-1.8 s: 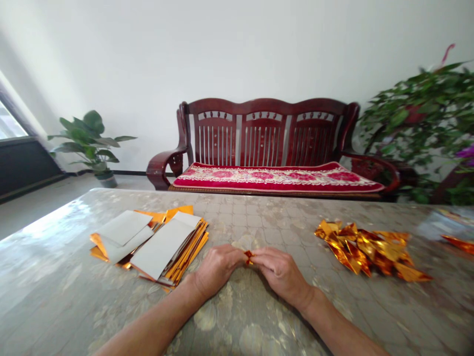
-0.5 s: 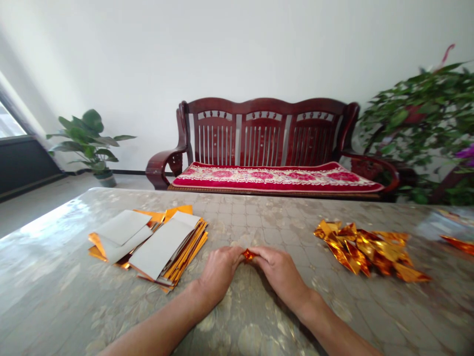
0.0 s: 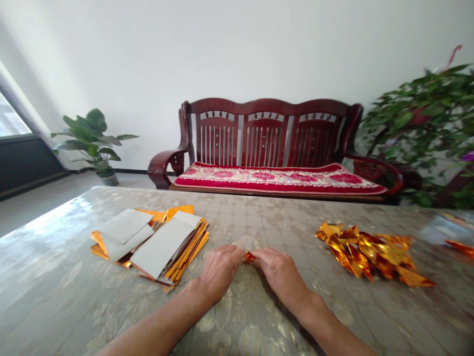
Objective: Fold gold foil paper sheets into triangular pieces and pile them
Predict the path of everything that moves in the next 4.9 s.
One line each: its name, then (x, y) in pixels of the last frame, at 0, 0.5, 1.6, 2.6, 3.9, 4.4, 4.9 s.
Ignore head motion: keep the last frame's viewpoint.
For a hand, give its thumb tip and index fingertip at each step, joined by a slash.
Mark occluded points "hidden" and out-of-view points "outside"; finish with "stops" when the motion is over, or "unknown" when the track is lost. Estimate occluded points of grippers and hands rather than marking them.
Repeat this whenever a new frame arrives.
small folded gold foil paper: (249, 257) (250, 260) (250, 261) (249, 253) (244, 253) (241, 245) (238, 242)
left hand: (244, 258)/(241, 264) (245, 261)/(243, 268) (240, 268)/(246, 270) (243, 255)/(246, 258) (239, 250)/(239, 256) (234, 242)/(237, 244) (238, 237)/(238, 241)
right hand: (256, 258)/(248, 261) (258, 260)/(247, 259) (258, 263)/(247, 264) (261, 256)/(250, 250) (246, 249)/(238, 250) (249, 245)/(241, 238) (254, 248)/(242, 241)

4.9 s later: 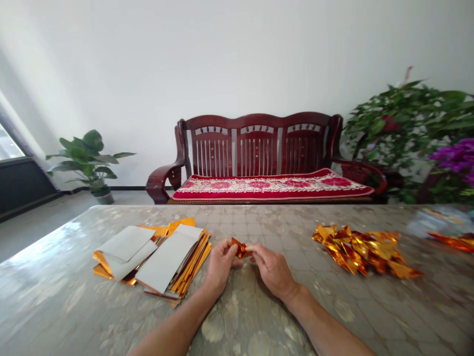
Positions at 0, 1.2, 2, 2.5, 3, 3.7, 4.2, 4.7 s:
left hand: (240, 245)/(240, 249) (243, 249)/(244, 251) (236, 249)/(244, 245) (236, 251)/(240, 252) (238, 253)/(242, 255) (238, 253)/(242, 254) (238, 256)/(243, 257) (240, 258)/(243, 260)
right hand: (256, 255)/(244, 249) (251, 257)/(244, 257) (254, 254)/(246, 252) (252, 257)/(244, 256) (256, 264)/(242, 252) (255, 256)/(245, 251) (252, 257)/(247, 260) (252, 258)/(248, 264)

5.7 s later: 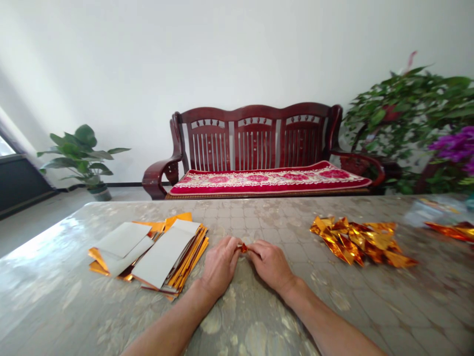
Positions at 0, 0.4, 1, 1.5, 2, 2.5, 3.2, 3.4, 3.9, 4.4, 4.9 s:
left hand: (238, 249)/(242, 249) (237, 251)/(243, 254) (236, 250)/(242, 248) (238, 250)/(242, 251) (239, 253)/(242, 256) (237, 255)/(242, 260) (237, 249)/(240, 254) (233, 243)/(235, 245) (241, 253)/(242, 250) (245, 251)/(243, 244) (238, 248)/(240, 251)
right hand: (249, 250)/(245, 255) (250, 251)/(245, 256) (251, 252)/(247, 259) (251, 252)/(247, 259) (250, 253)/(249, 261) (249, 255)/(248, 264) (248, 248)/(242, 250) (252, 245)/(249, 228) (249, 245)/(246, 234) stops

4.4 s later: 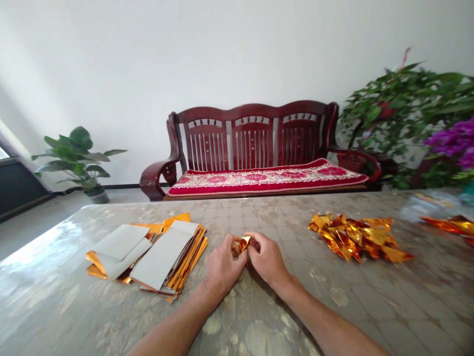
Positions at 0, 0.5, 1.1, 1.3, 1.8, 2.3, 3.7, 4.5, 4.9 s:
left hand: (243, 250)/(241, 244) (237, 247)/(239, 251) (236, 246)/(236, 250) (236, 246)/(236, 251) (239, 245)/(243, 242) (232, 235)/(236, 236) (234, 248)/(239, 250) stops
right hand: (252, 247)/(243, 235) (252, 245)/(243, 233) (249, 248)/(245, 227) (253, 249)/(245, 227) (249, 247)/(240, 228) (252, 249)/(243, 241) (249, 245)/(245, 247) (248, 247)/(245, 251) (248, 247)/(244, 252)

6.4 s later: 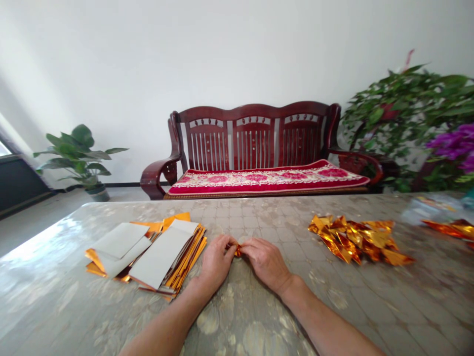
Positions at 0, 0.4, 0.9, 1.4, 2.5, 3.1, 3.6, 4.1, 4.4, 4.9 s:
left hand: (233, 245)/(236, 249) (224, 248)/(232, 238) (235, 250)/(238, 252) (233, 251)/(239, 252) (228, 247)/(231, 244) (233, 249)/(235, 249) (232, 249)/(235, 245) (232, 252)/(229, 250) (234, 252)/(236, 251) (235, 253)/(239, 251)
right hand: (243, 252)/(238, 254) (248, 246)/(241, 246) (248, 248)/(240, 249) (247, 249)/(240, 250) (247, 248)/(240, 251) (250, 248)/(239, 248) (250, 247)/(246, 246) (253, 245)/(244, 246) (250, 246)/(241, 247) (246, 248)/(244, 254)

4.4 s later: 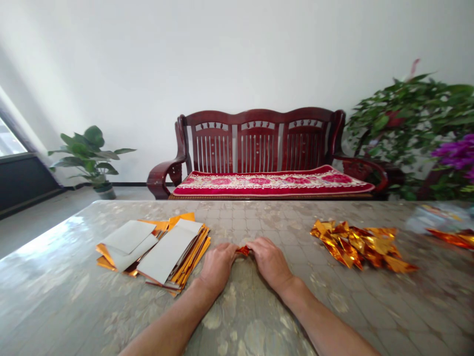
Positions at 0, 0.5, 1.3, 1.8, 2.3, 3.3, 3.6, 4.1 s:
left hand: (237, 253)/(239, 252) (238, 254)/(242, 252) (238, 256)/(241, 260) (237, 260)/(242, 262) (236, 262)/(241, 264) (235, 246)/(239, 253) (238, 246)/(244, 250) (234, 247)/(242, 246)
right hand: (253, 248)/(244, 248) (249, 250)/(246, 255) (248, 253)/(243, 258) (250, 254)/(247, 264) (249, 253)/(247, 265) (256, 247)/(246, 235) (252, 246)/(246, 248) (250, 249)/(244, 254)

